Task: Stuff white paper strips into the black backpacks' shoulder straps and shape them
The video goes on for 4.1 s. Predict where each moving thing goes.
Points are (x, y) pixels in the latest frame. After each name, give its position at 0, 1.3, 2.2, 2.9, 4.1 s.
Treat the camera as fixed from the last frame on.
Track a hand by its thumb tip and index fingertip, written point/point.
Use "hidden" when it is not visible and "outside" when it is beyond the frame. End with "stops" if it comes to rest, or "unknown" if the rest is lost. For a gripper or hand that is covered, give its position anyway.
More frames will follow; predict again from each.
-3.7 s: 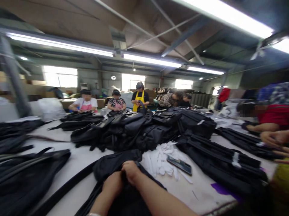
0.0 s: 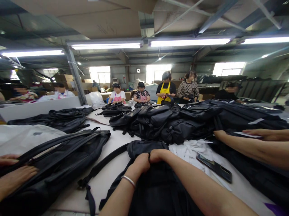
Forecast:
black backpack with buckled flap: (151, 186) (153, 171) (157, 191) (154, 183) (154, 184)
right hand: (149, 162)/(152, 161) (150, 163)/(149, 160) (178, 174)/(173, 175) (168, 153)/(163, 152) unknown

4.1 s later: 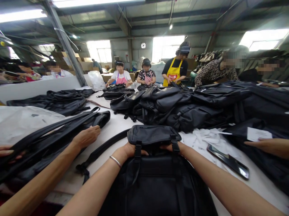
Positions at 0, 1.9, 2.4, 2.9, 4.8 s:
black backpack with buckled flap: (156, 175) hidden (154, 168) (154, 175) (156, 178)

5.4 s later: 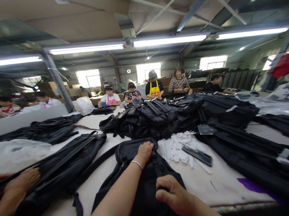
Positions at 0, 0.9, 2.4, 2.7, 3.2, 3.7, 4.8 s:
black backpack with buckled flap: (142, 183) (146, 189) (138, 206) (141, 208) (135, 201) (137, 200) (132, 199)
left hand: (151, 150)/(154, 147) (149, 156)/(152, 150) outside outside (103, 198)/(100, 201) (108, 213)/outside outside
right hand: (156, 199)/(164, 201) outside outside/(166, 215) outside (174, 192)/(170, 191) (167, 204)/(172, 209) (146, 211)/(147, 207)

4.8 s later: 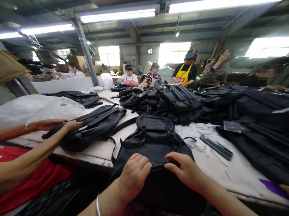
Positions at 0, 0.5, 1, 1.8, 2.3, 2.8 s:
black backpack with buckled flap: (154, 156) (158, 158) (157, 158) (156, 150) (157, 144) (157, 145)
left hand: (151, 169)/(151, 171) (150, 175)/(148, 176) (134, 170)/(132, 168) (132, 152)/(137, 149) (135, 151)/(140, 148) (150, 150)/(152, 151)
right hand: (167, 166)/(166, 164) (178, 178)/(185, 184) (190, 186)/(182, 172) (184, 177)/(176, 166) (151, 177)/(144, 161) (139, 196)/(131, 174)

